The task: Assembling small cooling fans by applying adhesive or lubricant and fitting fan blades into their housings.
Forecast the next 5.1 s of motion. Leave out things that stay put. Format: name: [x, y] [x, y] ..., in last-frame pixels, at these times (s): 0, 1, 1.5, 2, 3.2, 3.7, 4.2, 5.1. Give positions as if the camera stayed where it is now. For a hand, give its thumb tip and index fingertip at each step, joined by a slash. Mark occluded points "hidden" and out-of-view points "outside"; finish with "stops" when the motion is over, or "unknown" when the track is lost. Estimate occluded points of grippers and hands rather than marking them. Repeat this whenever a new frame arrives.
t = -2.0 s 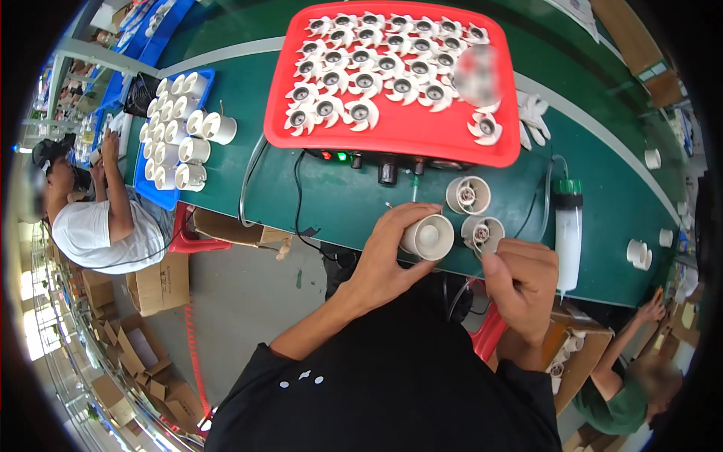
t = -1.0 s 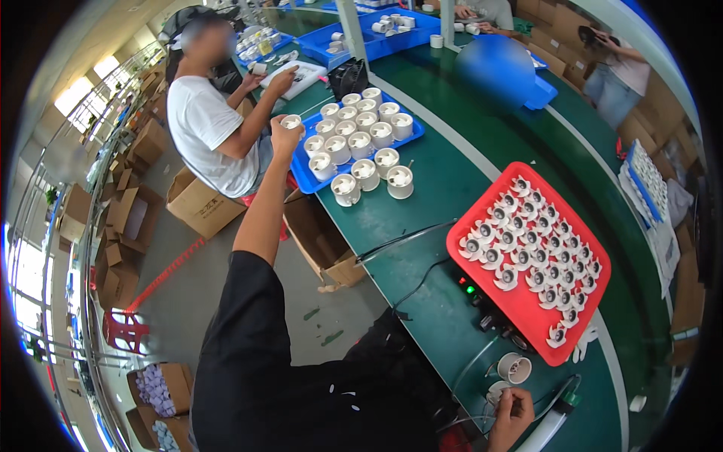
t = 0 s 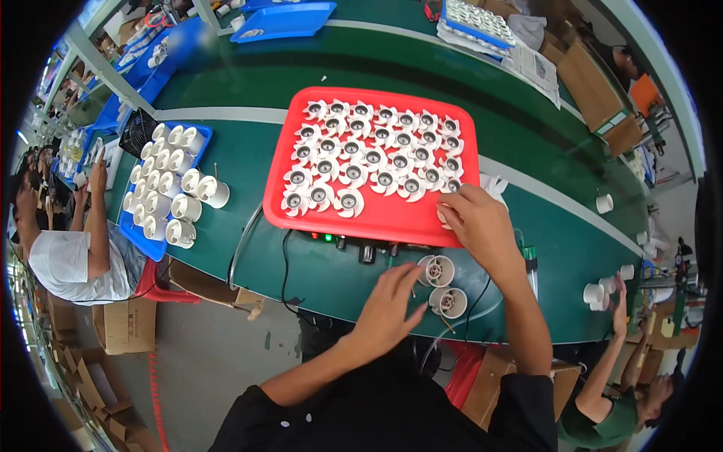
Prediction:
white cylindrical fan housing: [436, 271] [407, 286] [384, 276] [391, 284] [399, 289] [383, 282] [126, 247] hidden
white fan blade: [412, 185] [412, 184] [411, 261] [393, 282] [396, 287] [378, 283] hidden hidden
left hand: [418, 305]/[416, 268] [413, 303]/[406, 261] [395, 297]/[381, 252] [397, 301]/[391, 259] [398, 310]/[399, 264] [387, 304]/[380, 271] [137, 239]/[120, 238] [365, 284]/[373, 267]
right hand: [444, 214]/[446, 206] [431, 211]/[428, 203] [432, 262]/[431, 255] [407, 278]/[411, 277] [413, 303]/[428, 309] [433, 289]/[448, 305] [458, 281]/[462, 303] [438, 197]/[440, 192]

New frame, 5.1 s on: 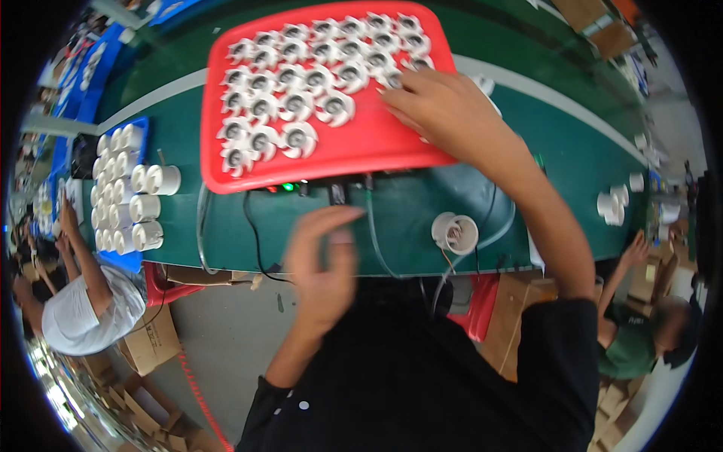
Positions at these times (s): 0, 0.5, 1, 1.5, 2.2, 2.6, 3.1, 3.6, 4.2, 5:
white cylindrical fan housing: [454, 233] [448, 251] [385, 229] [395, 243] [391, 248] [379, 232] [279, 248] [119, 257] hidden hidden
white fan blade: [392, 80] [387, 114] [399, 221] [393, 242] [391, 246] [377, 230] hidden hidden hidden hidden
left hand: [338, 236]/[342, 213] [447, 268]/[447, 228] [400, 251]/[383, 201] [398, 264]/[389, 215] [391, 271]/[386, 219] [375, 256]/[367, 206] [304, 269]/[254, 239] [127, 247]/[112, 255] [146, 261]/[146, 254] [303, 238]/[314, 237]
right hand: [405, 109]/[406, 103] [418, 151]/[419, 146] [422, 217]/[421, 211] [410, 253]/[415, 247] [450, 273]/[463, 295] [455, 254]/[457, 282] [434, 224]/[441, 226] [442, 209]/[448, 216] [420, 227]/[429, 230] [605, 205]/[621, 196]

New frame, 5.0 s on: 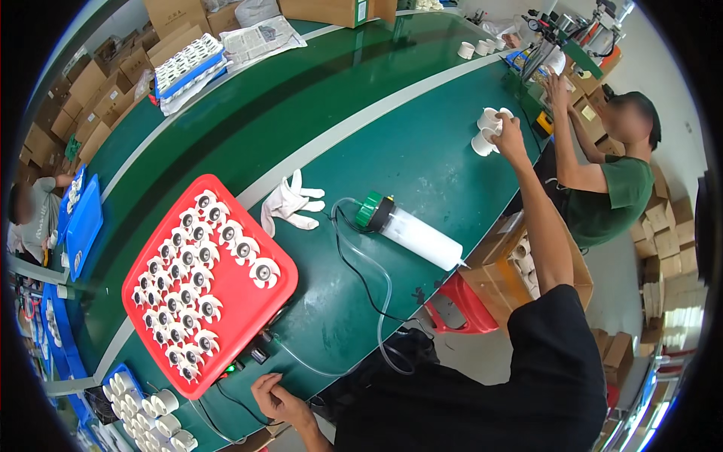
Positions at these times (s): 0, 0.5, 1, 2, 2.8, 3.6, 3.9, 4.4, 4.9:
white dispenser syringe with green cap: [413, 233] [413, 233] [413, 233] [406, 220] [432, 228] [368, 318] [369, 318] [375, 310] [371, 249]
left hand: [273, 385]/[278, 379] [273, 382]/[278, 376] [286, 379]/[288, 371] [358, 364]/[307, 351] [354, 358]/[316, 346] [354, 354]/[316, 344] [356, 355]/[315, 344] [357, 355]/[315, 343] [359, 357]/[322, 338]
right hand: [489, 136]/[494, 114] [489, 131]/[494, 105] [485, 129]/[482, 122] [401, 239]/[400, 194] [487, 242]/[419, 148] [420, 379]/[312, 290] [421, 375]/[314, 295] [425, 376]/[328, 266] [414, 279]/[346, 185]

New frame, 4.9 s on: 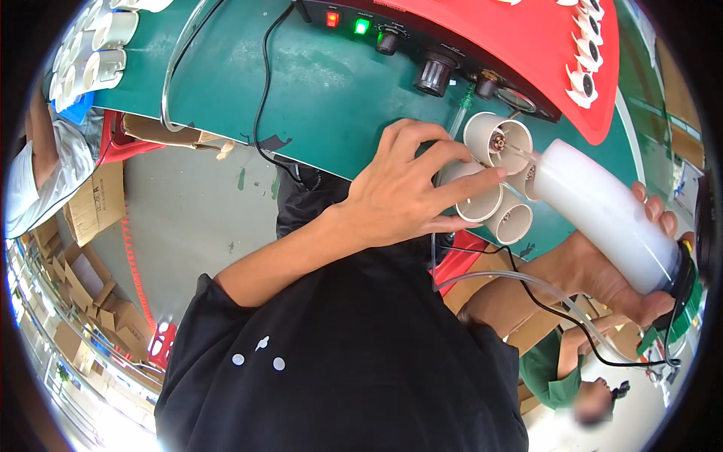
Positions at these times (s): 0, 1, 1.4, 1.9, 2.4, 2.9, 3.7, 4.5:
white dispenser syringe with green cap: [612, 220] [607, 208] [613, 223] [613, 247] [612, 238] [614, 253] [594, 272] [592, 277]
left hand: [452, 219]/[498, 176] [457, 219]/[501, 175] [457, 215]/[497, 174] [475, 236]/[514, 197] [480, 234]/[514, 196] stops
right hand: [657, 329]/[682, 230] [658, 318]/[663, 210] [649, 350]/[680, 241] [640, 342]/[670, 257] [646, 331]/[672, 244] [636, 353]/[671, 267] [624, 358]/[657, 265] [616, 370]/[659, 268]

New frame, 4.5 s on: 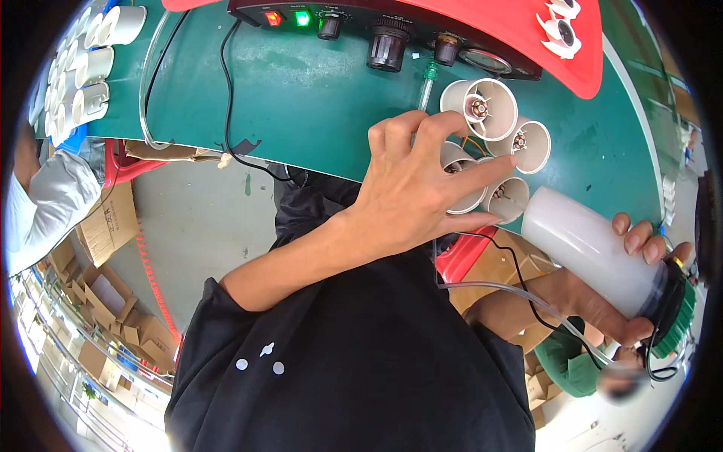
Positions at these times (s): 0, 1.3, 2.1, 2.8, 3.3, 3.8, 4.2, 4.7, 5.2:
white cylindrical fan housing: [459, 180] [366, 131] [387, 120] [380, 133] [379, 137] [397, 130] [268, 95] [64, 162] [69, 119]
white dispenser syringe with green cap: [603, 257] [600, 229] stops
white fan blade: hidden outside [397, 125] [384, 139] [383, 138] [396, 132] hidden hidden hidden
left hand: [476, 217]/[504, 166] [388, 162]/[356, 95] [392, 156]/[383, 72] [388, 160]/[378, 85] [376, 172]/[373, 92] [388, 164]/[386, 89] [313, 127]/[250, 75] [77, 143]/[60, 159] [86, 111]/[59, 122]
right hand: [634, 364]/[678, 242] [479, 6]/outside [432, 111]/[431, 110] [418, 118]/[430, 111] [429, 137]/[438, 127] [503, 181]/[524, 219] [537, 171]/[549, 179] [528, 167]/[527, 167] [543, 157]/[540, 162]

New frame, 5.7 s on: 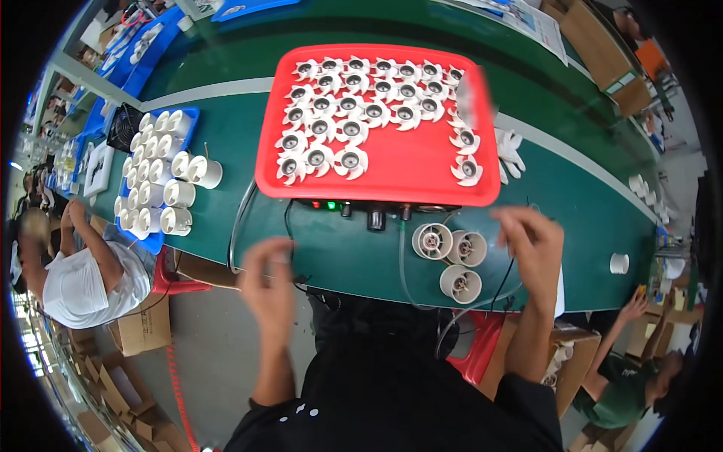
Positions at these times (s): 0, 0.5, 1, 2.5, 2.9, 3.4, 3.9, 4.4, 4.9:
white cylindrical fan housing: [432, 241] [435, 237] [422, 260] [276, 225] [194, 128] [215, 136] stops
white cylindrical fan housing: [461, 284] [461, 284] [461, 284] [461, 284] [461, 284] [461, 284] [466, 289] [422, 283] [419, 275]
white fan blade: [406, 114] [402, 109] [451, 229] hidden hidden hidden hidden hidden hidden
white fan blade: [429, 106] [429, 106] [429, 106] [429, 106] [429, 106] [436, 108] [431, 152] [459, 268] [422, 273]
left hand: [279, 254]/[280, 242] [432, 262]/[423, 221] [421, 277]/[414, 229] [310, 239]/[268, 204] [209, 134]/[187, 120] [370, 226]/[374, 210] [460, 306]/[459, 268] [426, 305]/[423, 260] [415, 297]/[420, 251]
right hand: [497, 220]/[493, 217] [416, 129]/[410, 122] [473, 231]/[472, 224] [464, 281]/[477, 278] [457, 281]/[468, 278] [443, 139]/[440, 129] [448, 187]/[455, 184] [475, 261]/[476, 256] [436, 277]/[440, 266]

